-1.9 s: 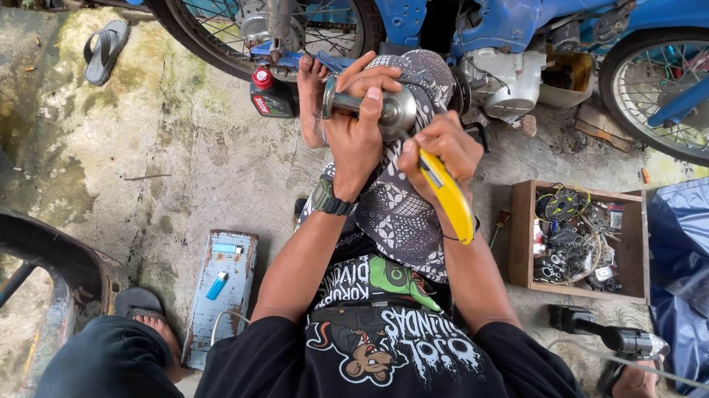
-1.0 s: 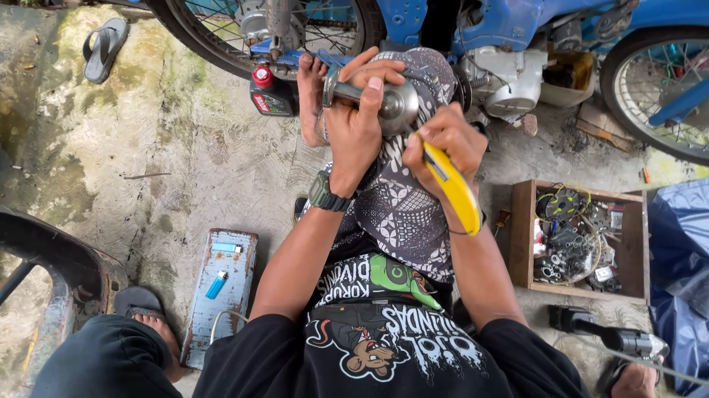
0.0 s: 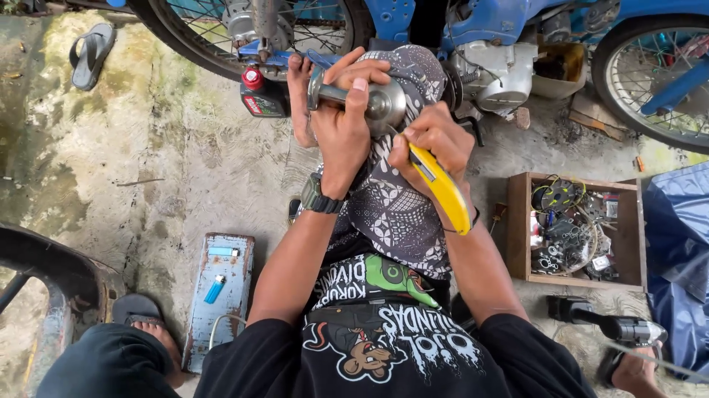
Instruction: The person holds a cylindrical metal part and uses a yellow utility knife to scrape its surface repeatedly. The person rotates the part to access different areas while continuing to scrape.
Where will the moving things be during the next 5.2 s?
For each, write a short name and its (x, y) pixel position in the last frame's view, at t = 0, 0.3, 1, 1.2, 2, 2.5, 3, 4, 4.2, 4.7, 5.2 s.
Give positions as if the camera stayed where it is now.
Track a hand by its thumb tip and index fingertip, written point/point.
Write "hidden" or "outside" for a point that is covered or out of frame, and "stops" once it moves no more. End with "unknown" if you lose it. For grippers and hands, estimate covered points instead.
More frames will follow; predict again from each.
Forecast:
flanged cylindrical metal part: (361, 99) (360, 98) (360, 100) (360, 100) (359, 100) (361, 101) (359, 97) (356, 112) (358, 118) (339, 115) (344, 117)
yellow utility knife: (440, 185) (443, 179) (443, 179) (440, 182) (442, 178) (445, 176) (446, 176) (447, 177) (448, 159) (409, 168) (412, 151)
left hand: (360, 79)/(386, 87) (360, 78)/(385, 85) (359, 79)/(385, 84) (358, 76)/(386, 84) (358, 78)/(385, 82) (359, 76)/(386, 81) (359, 71)/(387, 80) (351, 96)/(374, 93) (359, 104)/(376, 94) (351, 102)/(350, 90) (351, 104)/(353, 98)
right hand: (399, 134)/(418, 151) (406, 126)/(424, 145) (403, 125)/(420, 143) (399, 131)/(416, 146) (402, 125)/(423, 140) (403, 127)/(422, 141) (407, 124)/(424, 142) (417, 145)/(433, 127) (419, 137)/(450, 94) (414, 164)/(394, 126) (419, 152)/(433, 125)

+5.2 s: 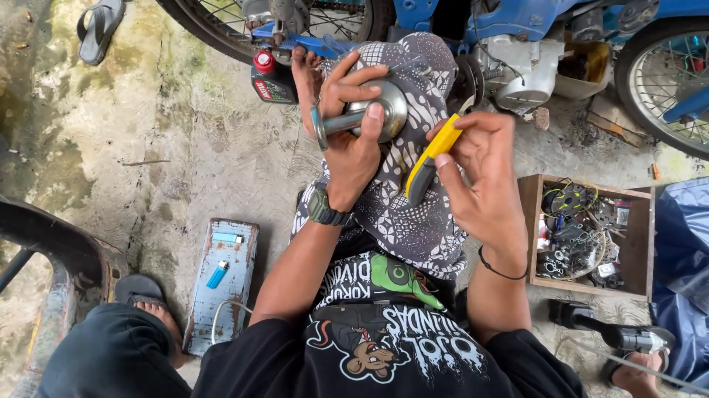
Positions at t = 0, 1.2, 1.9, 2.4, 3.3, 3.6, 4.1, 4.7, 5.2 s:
flanged cylindrical metal part: (366, 116) (362, 108) (362, 104) (362, 99) (361, 96) stops
yellow utility knife: (434, 155) (432, 149) (434, 139) (434, 134) (433, 133) (433, 122) (433, 127) (431, 122) (434, 118)
left hand: (374, 102)/(376, 95) (372, 94)/(372, 89) (372, 86)/(372, 88) (361, 73)/(375, 86) (365, 77)/(371, 87) (366, 73)/(372, 84) (365, 75)/(372, 83) (366, 77)/(373, 64) (369, 77)/(374, 67)
right hand: (442, 156)/(460, 129) (404, 129)/(418, 142) (406, 115)/(420, 131) (405, 112)/(419, 127) (405, 113)/(417, 125) (402, 100)/(418, 115) (401, 107)/(417, 120) (401, 103)/(416, 118) (401, 98)/(416, 114)

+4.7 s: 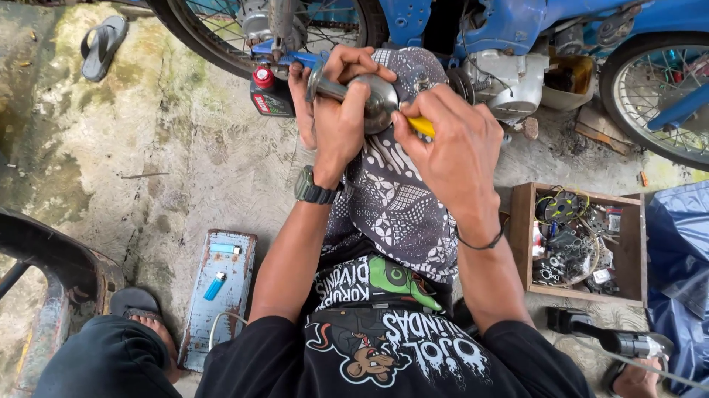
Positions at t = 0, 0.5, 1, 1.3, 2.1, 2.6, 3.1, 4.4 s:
flanged cylindrical metal part: (358, 98) (358, 99) (358, 99) (357, 100) (357, 99) (330, 112) (331, 111) (356, 122)
yellow utility knife: (427, 127) (429, 123) (431, 121) (430, 119) (428, 111) (408, 134) hidden (419, 162)
left hand: (365, 85)/(371, 73) (367, 85)/(372, 76) (368, 82)/(373, 74) (367, 86)/(372, 75) (370, 86)/(375, 77) (340, 98)/(347, 87) (330, 85)/(340, 82) (362, 105)/(372, 87)
right hand: (398, 109)/(412, 123) (398, 105)/(412, 120) (399, 104)/(416, 117) (402, 102)/(415, 114) (398, 95)/(414, 110) (374, 124)/(395, 134) (520, 60)/(506, 76) (391, 152)/(397, 147)

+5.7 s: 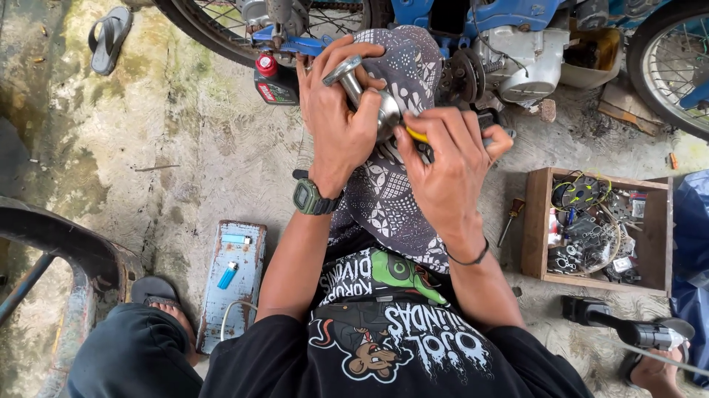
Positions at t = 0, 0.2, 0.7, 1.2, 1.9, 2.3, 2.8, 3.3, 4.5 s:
yellow utility knife: (429, 137) (430, 136) (423, 149) (426, 136) (424, 143) (424, 146) (426, 129) (427, 134) (421, 111)
left hand: (372, 94)/(383, 99) (370, 93)/(382, 100) (355, 92)/(373, 93) (359, 90)/(373, 81) (361, 95)/(378, 98) (363, 93)/(378, 97) (367, 93)/(381, 98) (368, 95)/(379, 97) (367, 95)/(374, 99)
right hand: (397, 124)/(405, 128) (398, 122)/(405, 126) (393, 131)/(396, 138) (394, 120)/(399, 123) (393, 130)/(398, 132) (394, 131)/(397, 135) (399, 115)/(399, 119) (397, 124)/(396, 127) (388, 101)/(390, 106)

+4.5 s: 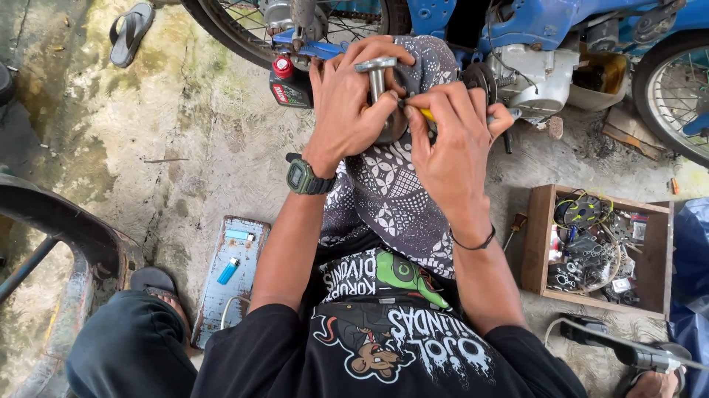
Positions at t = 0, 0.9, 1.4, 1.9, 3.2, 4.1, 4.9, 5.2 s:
yellow utility knife: (440, 115) (447, 111) (448, 114) (457, 107) (460, 98) (463, 109) (461, 102) (461, 101)
left hand: (389, 98)/(394, 102) (391, 70)/(411, 85) (388, 75)/(406, 101) (392, 75)/(406, 102) (396, 75)/(402, 103) (393, 76)/(410, 100) (392, 89)/(407, 91) (388, 92)/(409, 74)

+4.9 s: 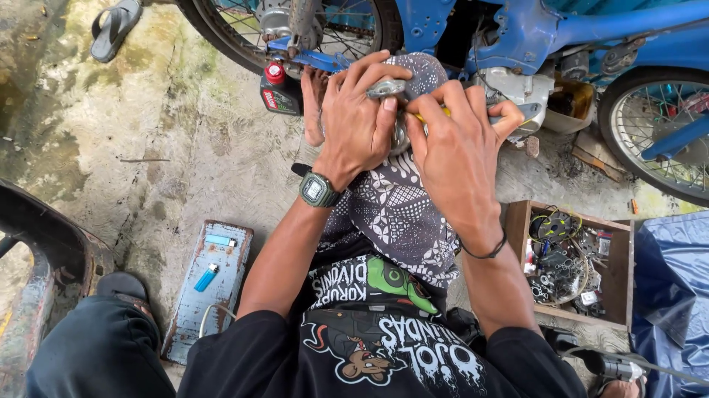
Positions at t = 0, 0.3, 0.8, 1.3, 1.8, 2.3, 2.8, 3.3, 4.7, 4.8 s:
flanged cylindrical metal part: (392, 115) (390, 116) (386, 112) (389, 112) (386, 123) (385, 150) (398, 112) (394, 111) (405, 120) (403, 120)
yellow utility knife: (458, 113) (457, 111) (451, 125) (472, 128) (498, 144) (511, 150) (500, 173) (453, 170) (451, 189) (449, 188)
left hand: (394, 97)/(405, 100) (391, 98)/(408, 84) (386, 96)/(401, 108) (391, 91)/(395, 102) (397, 117)/(346, 101) (378, 159)/(350, 117) (371, 112)/(402, 58) (375, 119)/(404, 60) (415, 140)/(414, 101) (412, 139)/(413, 101)
right hand: (413, 113)/(413, 118) (410, 112)/(411, 120) (408, 126)/(411, 128) (450, 102)/(454, 96) (491, 145)/(506, 133) (528, 167)/(528, 153) (434, 212)/(516, 143) (435, 155)/(435, 136) (415, 142)/(422, 145) (415, 140)/(422, 144)

